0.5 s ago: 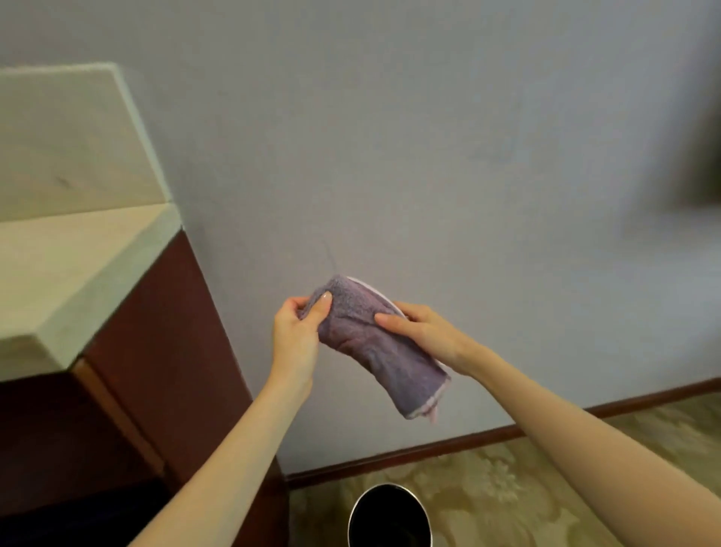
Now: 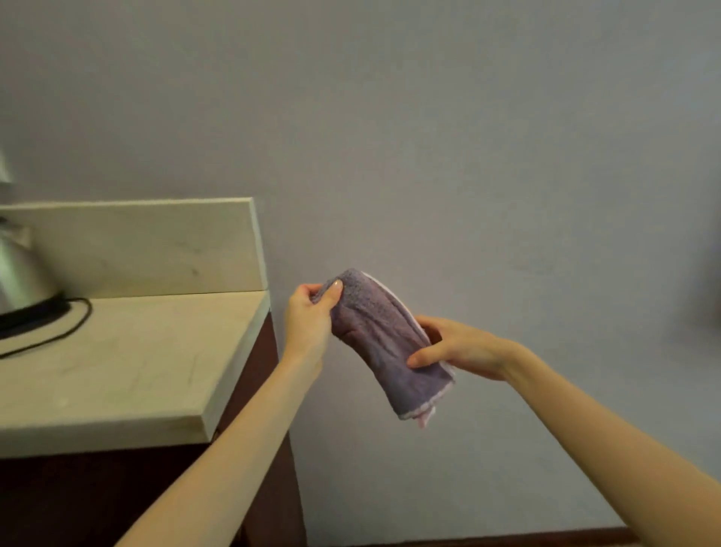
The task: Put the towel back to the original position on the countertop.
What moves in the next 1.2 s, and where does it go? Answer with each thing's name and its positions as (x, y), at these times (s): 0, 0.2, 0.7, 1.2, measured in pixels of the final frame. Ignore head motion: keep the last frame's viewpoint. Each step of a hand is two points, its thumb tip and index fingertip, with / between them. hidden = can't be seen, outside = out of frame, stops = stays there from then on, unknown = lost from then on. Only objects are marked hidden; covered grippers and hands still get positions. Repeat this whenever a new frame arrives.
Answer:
folded purple towel: (383, 342) (345, 320) (234, 286) (205, 299)
left hand: (336, 283)/(333, 289) (291, 271)/(287, 279) (179, 272)/(166, 265) (162, 290)/(156, 293)
right hand: (407, 366)/(392, 338) (377, 338)/(370, 316) (262, 273)/(279, 257) (234, 293)/(238, 274)

